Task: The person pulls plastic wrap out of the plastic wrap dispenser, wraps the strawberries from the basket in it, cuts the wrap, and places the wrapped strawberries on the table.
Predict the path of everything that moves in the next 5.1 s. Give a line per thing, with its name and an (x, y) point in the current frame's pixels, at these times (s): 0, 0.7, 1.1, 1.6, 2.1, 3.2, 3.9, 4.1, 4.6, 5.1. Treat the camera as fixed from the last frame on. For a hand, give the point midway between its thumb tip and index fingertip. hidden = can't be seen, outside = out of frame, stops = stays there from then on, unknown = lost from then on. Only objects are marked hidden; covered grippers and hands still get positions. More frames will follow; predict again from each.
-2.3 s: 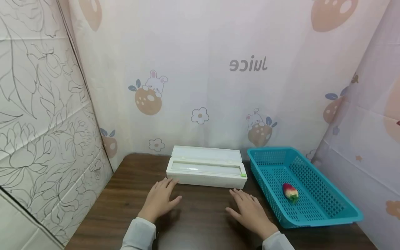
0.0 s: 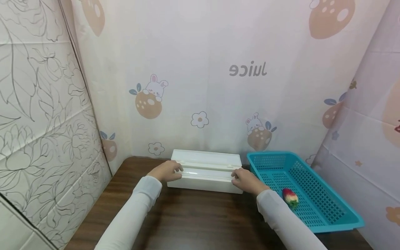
left hand: (187, 175) (186, 177) (186, 175) (186, 174) (186, 172) (186, 171) (186, 167) (186, 165) (186, 161) (186, 158)
right hand: (240, 180) (239, 182) (240, 181) (239, 180) (240, 178) (238, 176) (239, 170) (239, 169) (241, 165) (243, 162)

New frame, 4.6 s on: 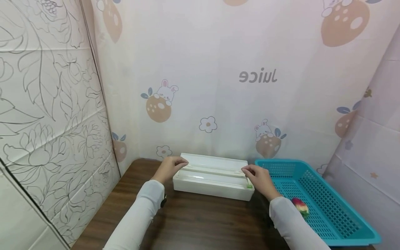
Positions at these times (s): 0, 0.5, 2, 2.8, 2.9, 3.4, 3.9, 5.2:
clear plastic wrap sheet: (214, 173) (215, 172) (215, 166) (216, 163) (217, 163) (217, 161) (218, 160) (219, 155)
left hand: (193, 165) (194, 161) (193, 152) (193, 146) (193, 145) (192, 143) (191, 139) (191, 130)
right hand: (249, 171) (251, 168) (255, 159) (258, 153) (258, 153) (260, 150) (262, 146) (266, 139)

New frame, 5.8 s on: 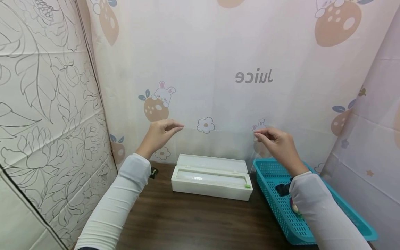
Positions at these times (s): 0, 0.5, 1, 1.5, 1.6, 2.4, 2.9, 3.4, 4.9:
clear plastic wrap sheet: (216, 153) (216, 152) (216, 151) (216, 152) (216, 152) (216, 157) (216, 164) (215, 176) (211, 210)
left hand: (187, 128) (187, 125) (187, 123) (186, 124) (185, 125) (183, 136) (180, 148) (182, 165) (185, 223)
right hand: (262, 135) (263, 132) (265, 129) (266, 130) (266, 131) (268, 142) (270, 153) (267, 169) (254, 230)

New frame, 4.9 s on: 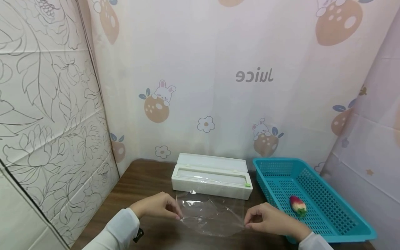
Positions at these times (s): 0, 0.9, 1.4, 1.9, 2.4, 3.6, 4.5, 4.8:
clear plastic wrap sheet: (211, 208) (209, 219) stops
left hand: (186, 221) (180, 244) outside outside (177, 232) (189, 207) (197, 219) (199, 222)
right hand: (253, 229) outside outside outside outside (260, 222) (279, 208) (287, 204)

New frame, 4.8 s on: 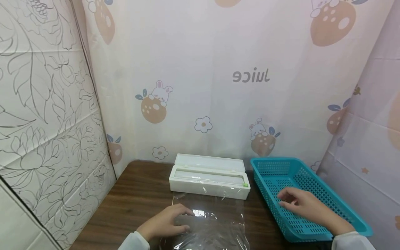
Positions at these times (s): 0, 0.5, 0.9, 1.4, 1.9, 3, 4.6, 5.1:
red and white strawberry: (295, 205) (295, 205) (295, 205) (295, 205) (295, 205) (295, 204) (293, 196) (291, 189)
left hand: (197, 223) (199, 225) (202, 229) (206, 235) (208, 238) (210, 242) (197, 229) (191, 226)
right hand: (285, 203) (293, 201) (297, 199) (297, 197) (295, 198) (293, 202) (292, 196) (292, 188)

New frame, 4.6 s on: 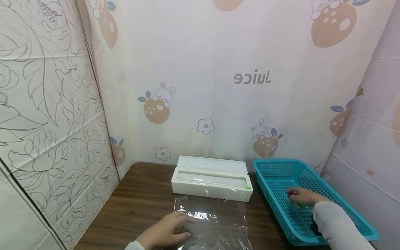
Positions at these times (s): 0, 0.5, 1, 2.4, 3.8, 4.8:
red and white strawberry: (296, 198) (294, 190) (287, 184) (253, 200) (217, 234) (210, 240)
left hand: (199, 230) (193, 228) (189, 223) (180, 217) (182, 215) (185, 220)
right hand: (296, 198) (295, 190) (288, 184) (254, 202) (219, 245) outside

